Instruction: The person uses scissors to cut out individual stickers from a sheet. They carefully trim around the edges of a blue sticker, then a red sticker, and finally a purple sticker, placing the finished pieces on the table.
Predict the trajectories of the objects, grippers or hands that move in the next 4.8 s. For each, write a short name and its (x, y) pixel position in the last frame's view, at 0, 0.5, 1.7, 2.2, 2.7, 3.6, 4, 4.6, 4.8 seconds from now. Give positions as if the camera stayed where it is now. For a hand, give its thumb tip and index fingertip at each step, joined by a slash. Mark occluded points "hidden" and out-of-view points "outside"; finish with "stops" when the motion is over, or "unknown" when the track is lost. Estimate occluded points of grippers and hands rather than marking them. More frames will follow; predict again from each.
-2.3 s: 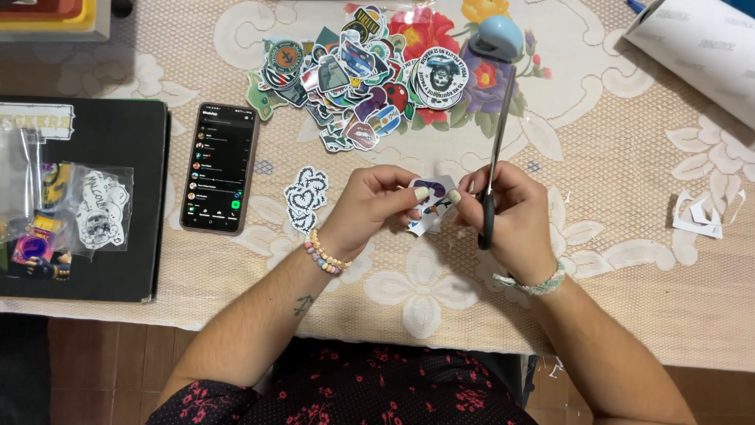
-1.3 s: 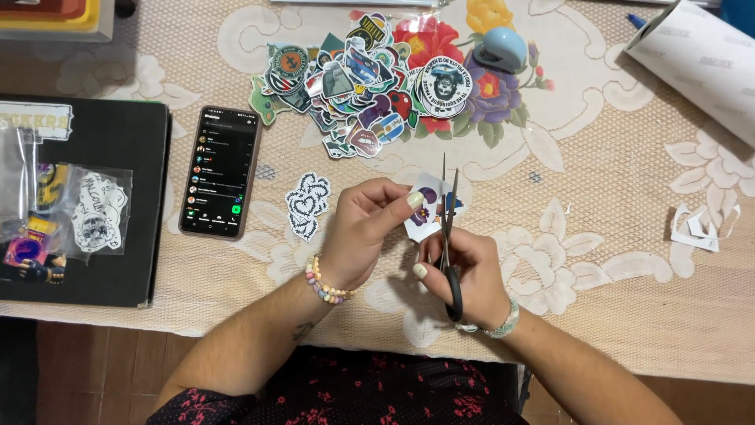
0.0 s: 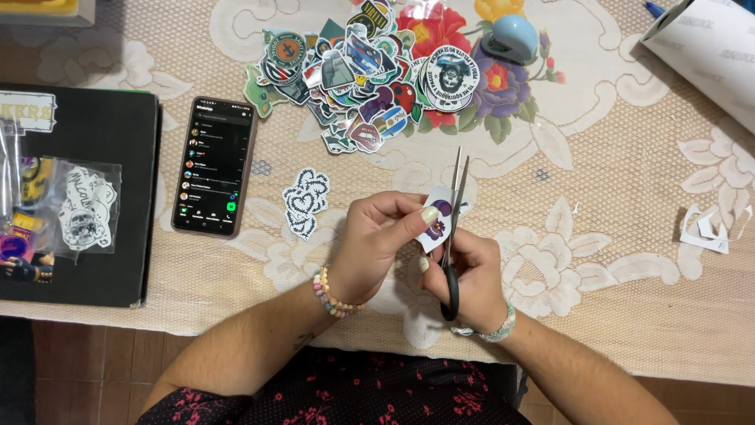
purple sticker: (436, 220) (441, 226) (430, 229) (422, 232) (441, 214) (438, 220) (436, 221) (430, 224) (425, 224)
left hand: (431, 214)/(431, 216) (434, 219)/(433, 221) (429, 226)/(426, 225) (421, 228)/(418, 226) (443, 220)/(446, 217) (439, 224)/(440, 225) (439, 226)/(437, 224) (429, 230)/(428, 226) (425, 230)/(422, 227)
right hand: (419, 258)/(433, 267) (425, 257)/(436, 262) (424, 275)/(436, 277) (422, 284)/(436, 284) (424, 261)/(438, 267) (430, 265)/(443, 266) (433, 272)/(445, 273) (432, 283)/(445, 284) (434, 288)/(445, 288)

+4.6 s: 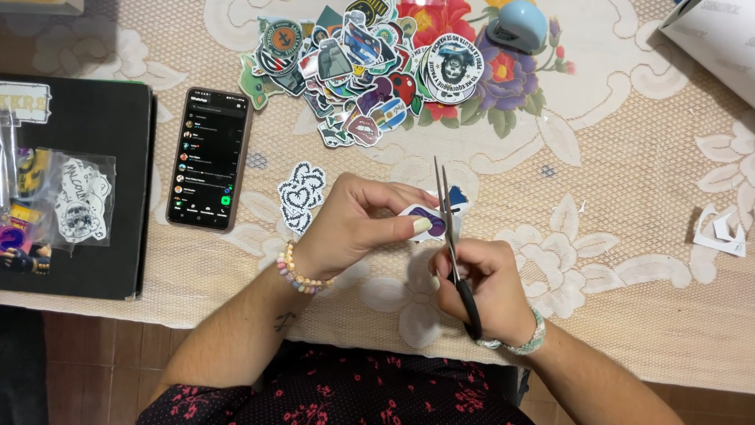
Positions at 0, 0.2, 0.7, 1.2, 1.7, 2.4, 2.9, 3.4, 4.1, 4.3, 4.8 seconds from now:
purple sticker: (426, 222) (421, 222) (420, 210) (420, 210) (420, 209) (419, 208) (423, 205) (420, 204) (416, 205) (423, 214) (426, 214)
left hand: (425, 229)/(423, 224) (420, 229)/(417, 226) (434, 216)/(435, 213) (431, 214)/(431, 212) (431, 213)/(431, 215) (431, 210)/(430, 211) (425, 209)/(421, 218) (425, 204)/(415, 224) (418, 204)/(414, 209) (420, 216)/(416, 218) (419, 218)/(414, 220)
right hand: (429, 282)/(441, 284) (431, 287)/(442, 288) (419, 275)/(429, 278) (418, 269)/(427, 271) (416, 266)/(427, 269) (418, 266)/(429, 268) (420, 268)/(432, 272) (419, 270)/(431, 275) (417, 280)/(431, 282) (417, 281)/(428, 282) (422, 277)/(433, 280)

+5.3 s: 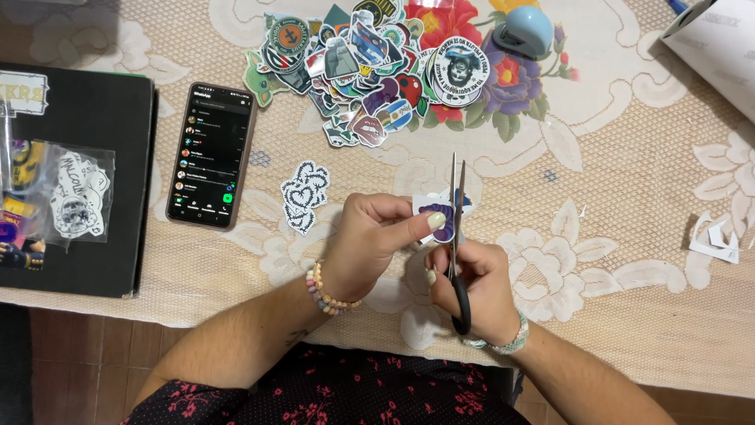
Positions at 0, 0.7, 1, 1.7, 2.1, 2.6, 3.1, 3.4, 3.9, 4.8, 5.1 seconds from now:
purple sticker: (435, 221) (435, 219) (434, 216) (429, 207) (427, 203) (437, 214) (433, 216) (434, 215) (437, 210) (441, 221) (440, 221)
left hand: (432, 222)/(428, 225) (439, 219)/(433, 225) (437, 214)/(435, 219) (434, 202)/(434, 204) (431, 206)/(430, 212) (442, 221)/(438, 222) (438, 222)/(434, 220) (438, 223)/(433, 220) (438, 213)/(439, 213) (445, 225)/(445, 221) (445, 226)/(444, 220)

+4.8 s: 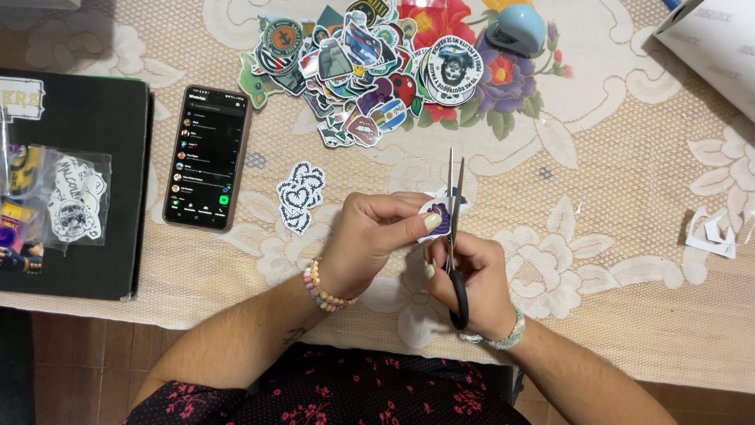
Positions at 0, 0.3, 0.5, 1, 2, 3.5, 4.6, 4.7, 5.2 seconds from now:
left hand: (439, 223)/(440, 219) (440, 225)/(438, 219) (438, 226)/(436, 220) (431, 225)/(429, 219) (437, 232)/(438, 224) (428, 211)/(428, 208) (435, 219)/(432, 217) stops

